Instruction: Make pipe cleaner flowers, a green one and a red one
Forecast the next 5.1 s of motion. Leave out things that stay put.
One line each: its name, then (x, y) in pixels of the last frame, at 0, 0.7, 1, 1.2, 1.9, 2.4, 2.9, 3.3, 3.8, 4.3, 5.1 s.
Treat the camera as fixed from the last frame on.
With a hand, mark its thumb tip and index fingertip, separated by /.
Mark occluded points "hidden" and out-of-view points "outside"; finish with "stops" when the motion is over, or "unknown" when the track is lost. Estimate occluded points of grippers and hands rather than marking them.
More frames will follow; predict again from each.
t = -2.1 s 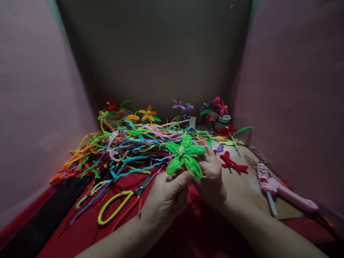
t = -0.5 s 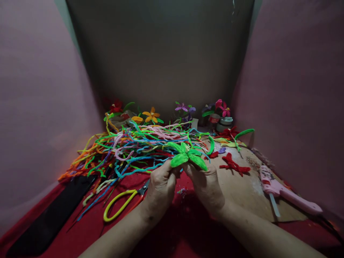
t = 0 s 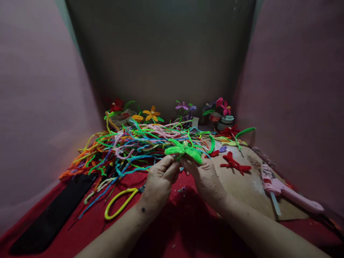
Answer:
left hand: (182, 162)/(179, 172) (183, 163)/(181, 170) (185, 164)/(182, 174) (183, 168)/(183, 175) (183, 162)/(180, 166) (180, 162)/(182, 170) (182, 169)/(185, 166) (179, 162)/(179, 170) (180, 160)/(179, 169) (181, 160)/(184, 170) (176, 166)/(175, 180)
right hand: (182, 160)/(183, 167) (183, 161)/(183, 166) (183, 159)/(177, 161) (182, 160)/(179, 158) (181, 159)/(178, 158) (182, 158)/(182, 166) (184, 158)/(181, 160) (182, 159)/(177, 160) (182, 158)/(174, 157) (185, 159)/(183, 171) (180, 169)/(173, 163)

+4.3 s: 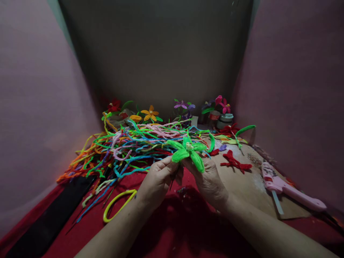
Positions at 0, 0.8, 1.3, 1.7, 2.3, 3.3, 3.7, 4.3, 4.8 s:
green pipe cleaner flower: (188, 150) (184, 157) (187, 155) (183, 158) (184, 160) (178, 177) (186, 156) (189, 150) (186, 151)
left hand: (179, 160)/(183, 170) (174, 167)/(173, 182) (166, 147)/(163, 174) (173, 162)/(164, 181) (168, 155)/(167, 175) (163, 164)/(155, 184) (168, 153)/(167, 167) (183, 169)/(183, 165) (178, 167)/(184, 168)
right hand: (184, 159)/(182, 172) (179, 170)/(172, 164) (181, 165)/(176, 159) (181, 170)/(176, 172) (183, 170)/(179, 177) (176, 184)/(170, 188) (179, 168)/(175, 167) (186, 156)/(177, 159) (179, 160)/(176, 156)

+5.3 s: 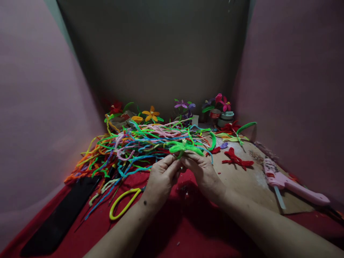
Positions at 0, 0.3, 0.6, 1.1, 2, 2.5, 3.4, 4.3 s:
green pipe cleaner flower: (185, 148) (183, 147) (185, 149) (181, 152) (182, 154) (184, 154) (187, 149) (185, 147)
left hand: (184, 160)/(180, 172) (180, 160)/(178, 172) (184, 162)/(182, 172) (181, 174)/(187, 181) (190, 180)/(187, 193) (178, 166)/(176, 179) (181, 167)/(185, 165) (184, 161)/(180, 170)
right hand: (183, 159)/(180, 168) (182, 160)/(177, 158) (185, 159)/(180, 158) (186, 163)/(185, 172) (185, 165)/(182, 173) (186, 163)/(182, 168) (186, 158)/(184, 163) (184, 158)/(180, 161)

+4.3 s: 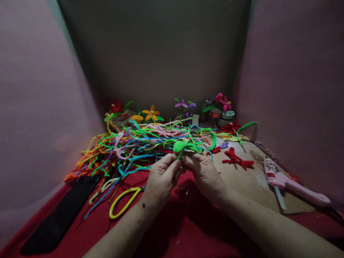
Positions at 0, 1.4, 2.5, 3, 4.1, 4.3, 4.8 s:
green pipe cleaner flower: (185, 146) (187, 147) (188, 148) (187, 149) (183, 147) (179, 145) (182, 147)
left hand: (184, 160)/(181, 170) (181, 163)/(182, 170) (184, 160)/(186, 167) (184, 162)/(182, 165) (179, 157)/(179, 166) (178, 165)/(176, 165) (182, 161)/(183, 162)
right hand: (184, 157)/(180, 160) (181, 160)/(179, 161) (184, 156)/(179, 157) (185, 158)/(181, 161) (179, 159)/(176, 162) (177, 157)/(173, 159) (177, 156)/(173, 156)

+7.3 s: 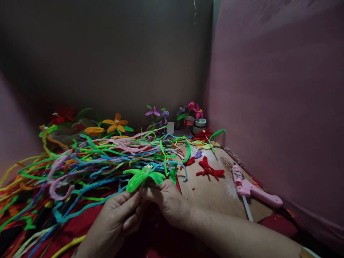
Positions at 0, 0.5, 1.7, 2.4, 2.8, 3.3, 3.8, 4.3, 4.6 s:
green pipe cleaner flower: (146, 176) (149, 175) (149, 175) (150, 176) (153, 175) (153, 179) (151, 174) (152, 176) (153, 180)
left hand: (144, 192)/(145, 204) (150, 202)/(148, 203) (144, 197)/(143, 191) (143, 193)/(141, 207) (147, 193)/(147, 208) (143, 198)/(147, 201) (142, 193)/(139, 210) (144, 196)/(146, 200) (136, 204)/(145, 205)
right hand: (145, 188)/(132, 203) (144, 187)/(133, 193) (141, 193)/(131, 184) (143, 187)/(131, 194) (146, 186)/(133, 188) (141, 190)/(131, 190) (143, 190)/(130, 191) (144, 189)/(136, 188) (140, 194)/(133, 185)

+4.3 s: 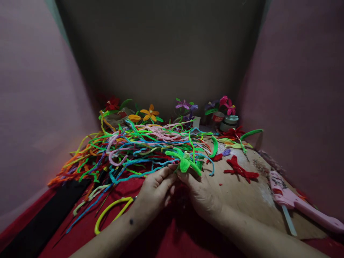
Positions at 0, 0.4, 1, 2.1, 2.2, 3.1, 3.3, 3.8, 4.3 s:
left hand: (179, 176)/(180, 180) (170, 182)/(178, 185) (178, 172)/(177, 184) (176, 176)/(180, 175) (176, 176)/(180, 175) (177, 172)/(178, 175) (176, 173)/(173, 180) (177, 178)/(178, 184) (178, 174)/(177, 185)
right hand: (180, 170)/(172, 168) (177, 173)/(170, 164) (178, 172)/(167, 174) (179, 170)/(178, 174) (179, 171)/(178, 174) unknown

